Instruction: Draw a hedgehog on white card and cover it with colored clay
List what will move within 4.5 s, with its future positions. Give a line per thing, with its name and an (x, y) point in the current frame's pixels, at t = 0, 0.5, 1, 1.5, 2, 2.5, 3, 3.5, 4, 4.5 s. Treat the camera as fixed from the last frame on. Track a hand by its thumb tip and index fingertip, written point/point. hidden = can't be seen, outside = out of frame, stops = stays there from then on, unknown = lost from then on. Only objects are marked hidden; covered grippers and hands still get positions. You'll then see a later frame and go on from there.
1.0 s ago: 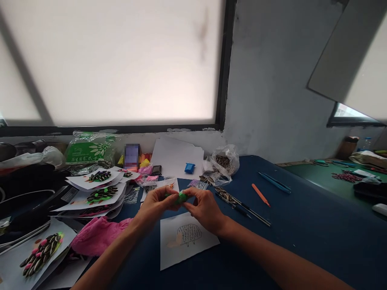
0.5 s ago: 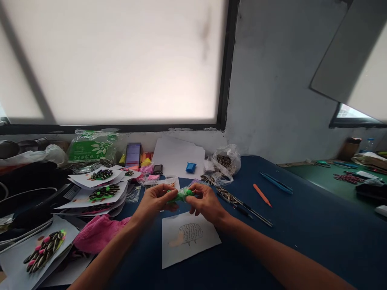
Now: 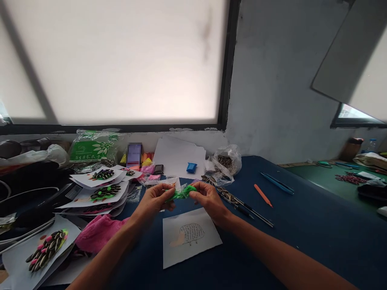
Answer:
large green clay piece: (187, 191) (193, 186) (197, 213) (188, 218) (192, 209) (193, 210) (191, 211) (195, 216) (193, 211) (191, 213)
clear packet of green clay: (174, 195) (165, 196) (160, 198) (154, 200) stops
left hand: (179, 188)/(174, 191) (169, 189)/(166, 191) (173, 200)/(176, 202) (194, 206)/(196, 211) (195, 211)/(196, 211) (199, 208)/(200, 208) (200, 220)/(196, 207) (201, 220)/(196, 225) (197, 216)/(198, 211) (198, 203)/(195, 213)
right hand: (189, 193)/(189, 192) (194, 183)/(196, 186) (195, 206)/(197, 212) (191, 213)/(188, 216) (194, 208)/(193, 214) (191, 211)/(191, 214) (192, 210)/(191, 212) (193, 210)/(192, 215) (195, 207)/(195, 211) (190, 214)/(193, 221)

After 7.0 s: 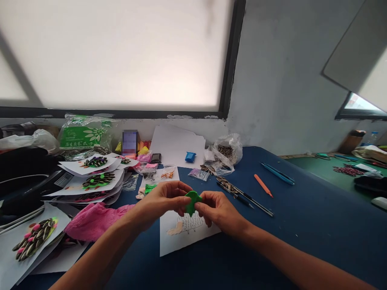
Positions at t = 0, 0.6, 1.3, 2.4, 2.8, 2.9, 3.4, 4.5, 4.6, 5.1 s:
large green clay piece: (192, 202) (192, 196) (196, 198) (198, 207) (194, 202) (195, 202) (190, 203) (191, 219) (191, 219) (189, 221)
left hand: (196, 198)/(194, 196) (197, 201)/(192, 193) (202, 202)/(196, 207) (199, 204)/(198, 214) (197, 191)/(194, 204) (198, 193)/(196, 198) (196, 187)/(193, 200) (175, 204)/(181, 208) (174, 203)/(181, 208) (177, 204)/(183, 208)
right hand: (189, 207)/(196, 212) (195, 197)/(196, 202) (202, 193)/(192, 189) (196, 199)/(191, 205) (198, 192)/(194, 196) (197, 193)/(194, 200) (193, 197)/(195, 202) (192, 209)/(193, 217) (192, 210)/(192, 217) (194, 212)/(194, 215)

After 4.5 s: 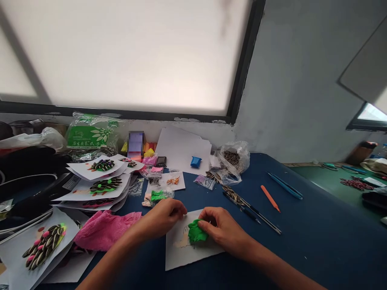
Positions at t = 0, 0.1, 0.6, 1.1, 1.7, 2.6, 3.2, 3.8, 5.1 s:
left hand: (180, 214)/(186, 218) (180, 213)/(186, 218) (183, 215)/(188, 219) (187, 221)/(188, 218) (193, 232)/(188, 220) stops
right hand: (198, 222)/(198, 230) (198, 223)/(198, 230) (199, 225)/(200, 228) (203, 221)/(202, 227) (201, 225)/(196, 225) (208, 225)/(197, 229) (211, 230)/(199, 236) (213, 231)/(194, 226) (215, 234)/(196, 232)

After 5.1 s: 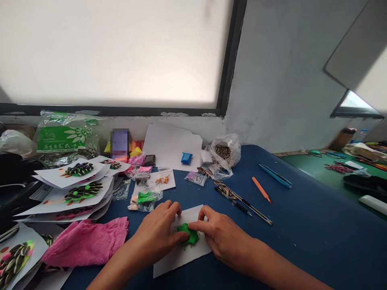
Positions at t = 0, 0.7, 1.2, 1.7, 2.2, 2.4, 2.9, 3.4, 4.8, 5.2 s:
right hand: (207, 231)/(188, 231) (211, 231)/(193, 236) (212, 238)/(190, 235) (212, 236)/(193, 238) (213, 239)/(193, 236) (216, 239)/(194, 240) (216, 242)/(195, 240) (193, 247)/(193, 241) (200, 244)/(198, 241) (198, 238)/(194, 243)

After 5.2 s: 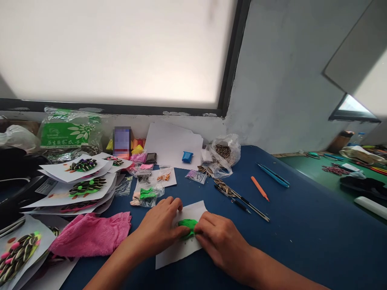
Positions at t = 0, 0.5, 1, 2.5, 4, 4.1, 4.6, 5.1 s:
small green clay piece: hidden (204, 210) (194, 215) hidden (182, 199) stops
left hand: (183, 225)/(180, 215) (184, 225)/(181, 216) (185, 224)/(177, 224) (190, 202)/(187, 208) (187, 201)/(193, 206) (187, 201)/(193, 206) (189, 202)/(184, 210) (187, 202)/(186, 208)
right hand: (198, 233)/(194, 238) (204, 203)/(203, 211) (192, 208)/(192, 216) (193, 213)/(181, 212) (183, 197)/(178, 200) (183, 198)/(180, 201) (184, 197)/(183, 204) (184, 198)/(179, 203)

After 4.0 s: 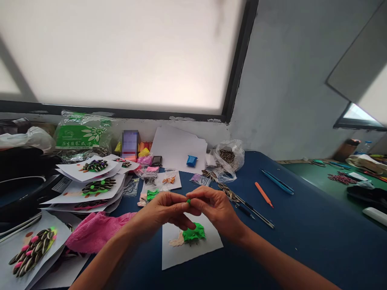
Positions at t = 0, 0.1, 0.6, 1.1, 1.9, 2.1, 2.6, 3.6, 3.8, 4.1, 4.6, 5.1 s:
small green clay piece: (189, 201) (189, 203) (190, 205) (190, 204) (183, 224) stops
left hand: (194, 203)/(198, 209) (194, 203)/(199, 209) (195, 205)/(189, 213) (194, 204)/(192, 211) (176, 219)/(180, 219) (175, 221)/(178, 221) (177, 224)/(179, 228) (174, 223)/(180, 226) (174, 225)/(179, 226) (174, 222)/(181, 227) (174, 222)/(181, 227) (172, 220)/(183, 226)
right hand: (190, 199)/(185, 202) (190, 201)/(187, 204) (190, 200)/(190, 207) (191, 201)/(186, 206) (184, 220)/(180, 223) (184, 222)/(181, 227) (186, 223)/(180, 228) (202, 225)/(182, 228) (200, 227)/(182, 231) (201, 227)/(181, 228) (200, 228)/(179, 230) (201, 230)/(181, 236)

